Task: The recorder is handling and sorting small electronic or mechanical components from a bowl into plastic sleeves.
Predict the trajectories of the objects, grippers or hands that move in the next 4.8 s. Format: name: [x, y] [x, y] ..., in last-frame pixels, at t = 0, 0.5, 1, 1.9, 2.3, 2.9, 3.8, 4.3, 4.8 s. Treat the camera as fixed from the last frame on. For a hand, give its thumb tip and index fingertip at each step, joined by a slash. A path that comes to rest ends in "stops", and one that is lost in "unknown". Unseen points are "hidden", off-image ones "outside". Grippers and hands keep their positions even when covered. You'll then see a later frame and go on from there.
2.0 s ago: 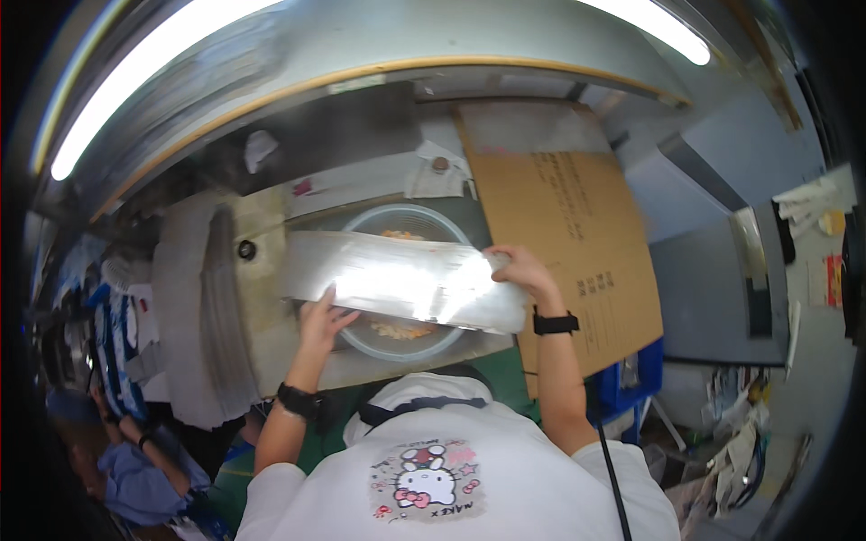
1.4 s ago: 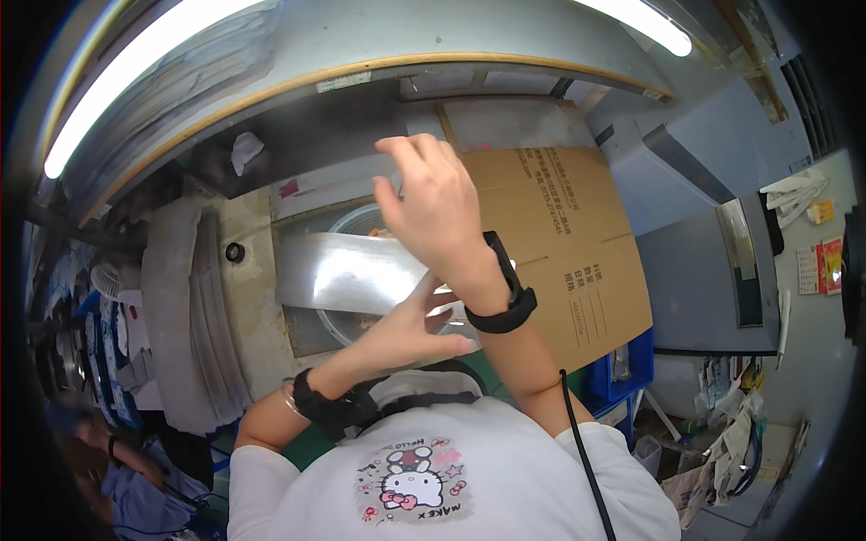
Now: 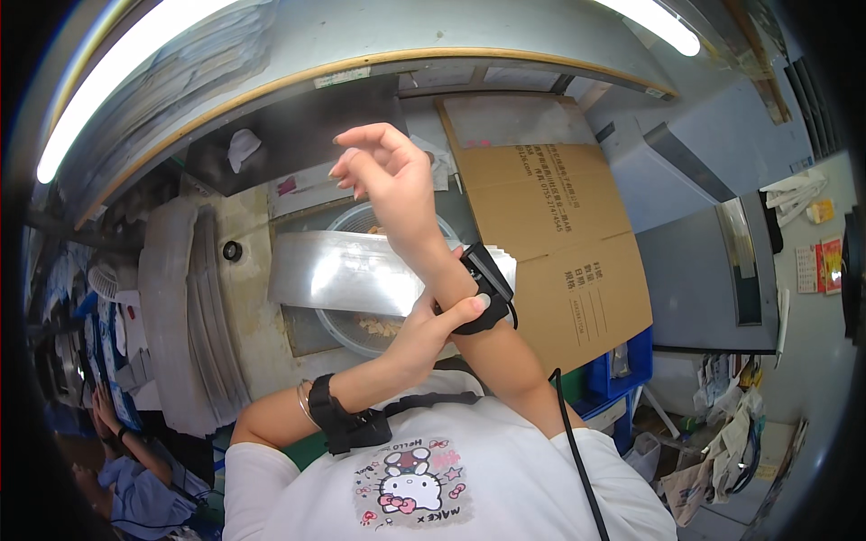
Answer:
stack of long translucent plastic sleeves: [386, 275] [386, 275] [386, 275] [386, 275] [399, 273] [290, 273] [209, 298] [208, 313] [215, 319]
left hand: [481, 298]/[464, 265] [481, 304]/[462, 278] [480, 299]/[471, 278] [368, 300]/[374, 316] [350, 276]/[358, 279] [193, 309]/[220, 260] [123, 326]/[123, 304] [130, 345]/[132, 327] [138, 357]/[136, 333]
right hand: [352, 152]/[344, 144] [360, 147]/[354, 142] [390, 130]/[388, 117] [529, 234]/[530, 228] [487, 271]/[483, 251] [452, 256]/[456, 243] [403, 285]/[389, 267] [394, 291]/[378, 285] [398, 276]/[387, 258]

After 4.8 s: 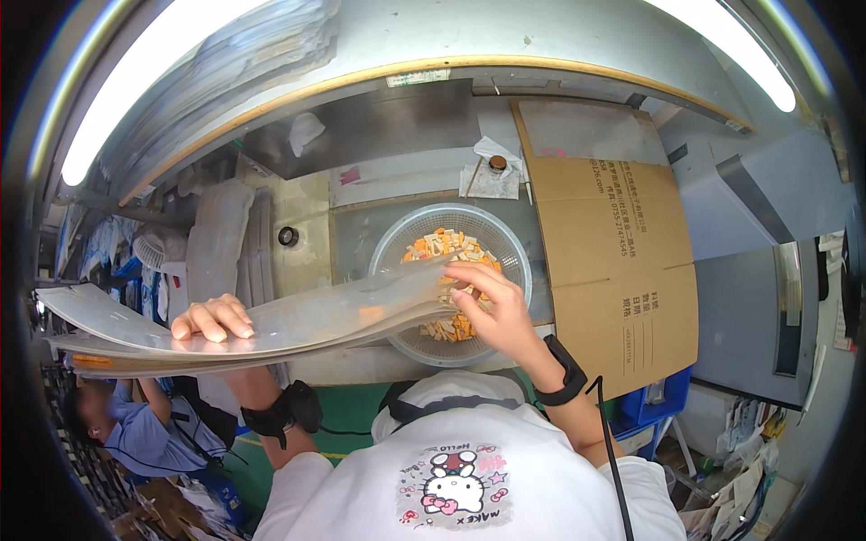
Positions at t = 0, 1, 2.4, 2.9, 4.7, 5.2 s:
stack of long translucent plastic sleeves: [267, 331] [272, 329] [272, 344] [270, 343] [267, 318] [249, 335]
left hand: [181, 352]/[180, 333] [171, 347]/[176, 335] [166, 357]/[160, 351] [163, 355]/[164, 344] [173, 341]/[181, 314] [177, 355]/[181, 330]
right hand: [460, 292]/[451, 273] [468, 308]/[457, 295] [477, 332]/[465, 325] [479, 331]/[465, 326] [453, 299]/[427, 289] [449, 321]/[432, 314]

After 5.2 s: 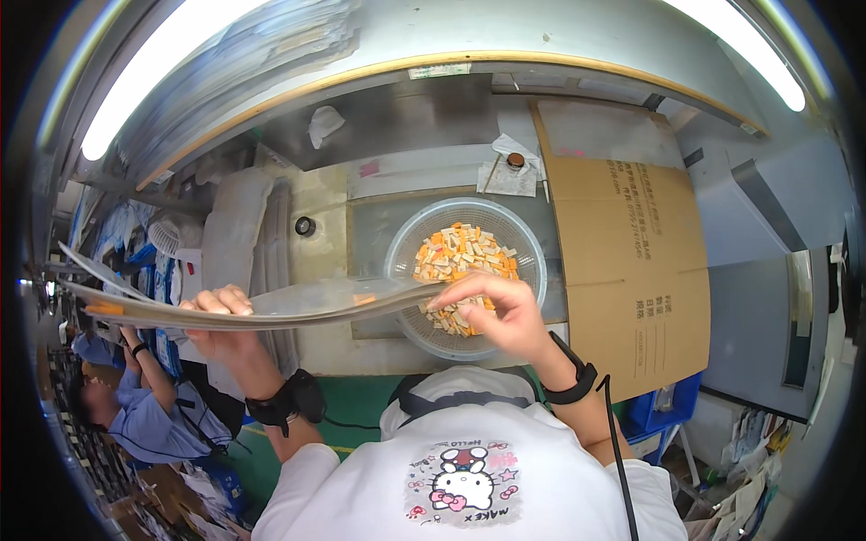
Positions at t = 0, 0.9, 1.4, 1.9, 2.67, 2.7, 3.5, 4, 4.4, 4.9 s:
stack of long translucent plastic sleeves: [264, 311] [261, 316] [266, 323] [272, 325] [274, 271] [274, 271] [297, 246] [281, 254] [340, 255] [284, 295]
left hand: [188, 333]/[194, 308] [191, 338]/[190, 308] [191, 334]/[196, 314] [212, 337]/[210, 310] [180, 286]/[186, 260] [179, 285]/[186, 260] [186, 272]/[196, 253] [197, 286]/[212, 241] [228, 219]/[241, 180] [185, 275]/[191, 261]
right hand: [464, 311]/[447, 304] [448, 323]/[422, 314] [430, 305]/[410, 273] [405, 295]/[407, 295] [463, 311]/[447, 275] [466, 309]/[450, 275] [473, 259]/[471, 233] [525, 275]/[505, 280] [510, 285]/[497, 280] [475, 280]/[467, 268]

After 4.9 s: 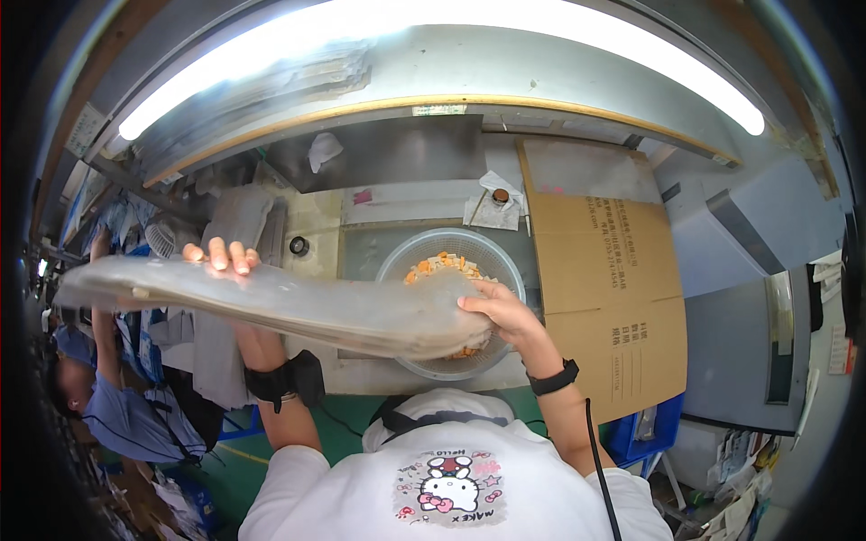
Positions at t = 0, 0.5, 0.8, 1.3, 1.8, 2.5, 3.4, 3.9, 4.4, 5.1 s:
stack of long translucent plastic sleeves: [284, 304] [267, 312] [270, 312] [264, 315] [260, 313] [262, 312] [261, 326] [258, 318] stops
left hand: [192, 273]/[200, 260] [183, 295]/[191, 273] [196, 301]/[197, 293] [197, 304]/[195, 291] [200, 307]/[193, 293] [180, 305]/[183, 293] [177, 315]/[188, 299] [173, 310]/[182, 298] stops
right hand: [459, 303]/[452, 293] [469, 353]/[460, 348] [463, 353]/[451, 345] [460, 342]/[447, 334] [445, 333]/[433, 310] [457, 347]/[446, 337] [447, 348]/[436, 332] [448, 350]/[434, 335] [448, 358]/[435, 348] [447, 358]/[433, 344]

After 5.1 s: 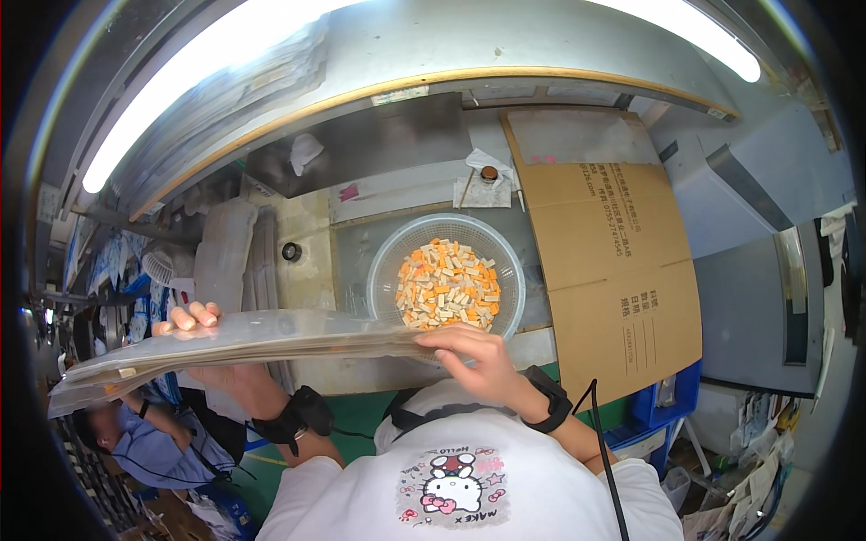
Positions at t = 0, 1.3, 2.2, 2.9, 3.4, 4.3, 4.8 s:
stack of long translucent plastic sleeves: [244, 339] [251, 348] [252, 345] [247, 341] [237, 323] [298, 281] [441, 266]
left hand: [167, 342]/[171, 329] [178, 344]/[184, 321] [173, 346]/[187, 329] [179, 344]/[189, 326] [200, 318]/[216, 300] [211, 296]/[215, 272] [356, 303]/[360, 279]
right hand: [443, 353]/[427, 340] [394, 355]/[388, 338] [420, 347]/[416, 340] [416, 341]/[402, 318] [404, 350]/[393, 338] [430, 334]/[409, 293] [576, 259]/[558, 231]

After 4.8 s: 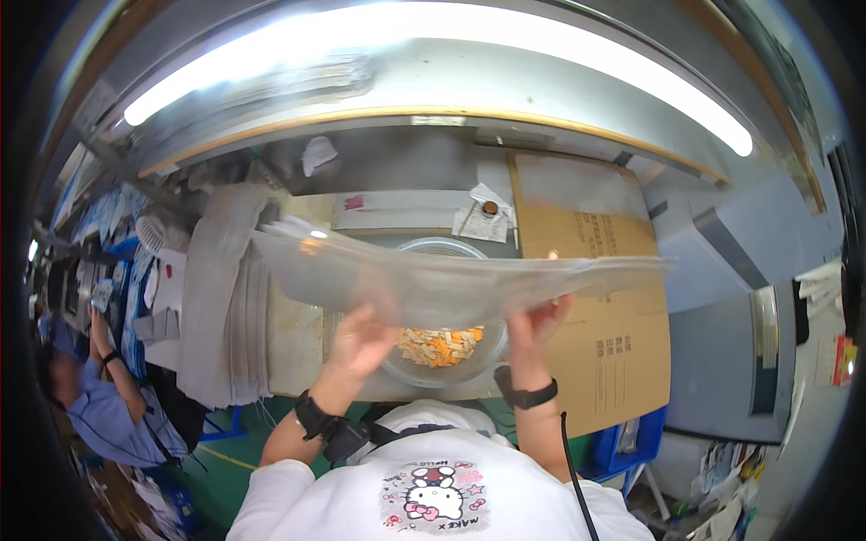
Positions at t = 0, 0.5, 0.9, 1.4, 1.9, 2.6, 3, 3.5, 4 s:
stack of long translucent plastic sleeves: [447, 284] [550, 289] [552, 282] [565, 301] [576, 312] [576, 302] [563, 321] [514, 415] [511, 443]
left hand: [361, 305]/[366, 284] [363, 294]/[381, 276] [375, 335]/[395, 307] [392, 333]/[410, 312] [423, 341]/[432, 321] [403, 303]/[412, 299] [387, 300]/[429, 319] [381, 378]/[397, 382] [393, 424]/[406, 416]
right hand: [568, 295]/[554, 268] [640, 300]/[627, 264] [636, 287]/[641, 250] [655, 307]/[655, 283] [654, 316]/[640, 295] [662, 303]/[680, 269] [672, 315]/[691, 289] [612, 390]/[622, 357] [589, 409]/[582, 402]

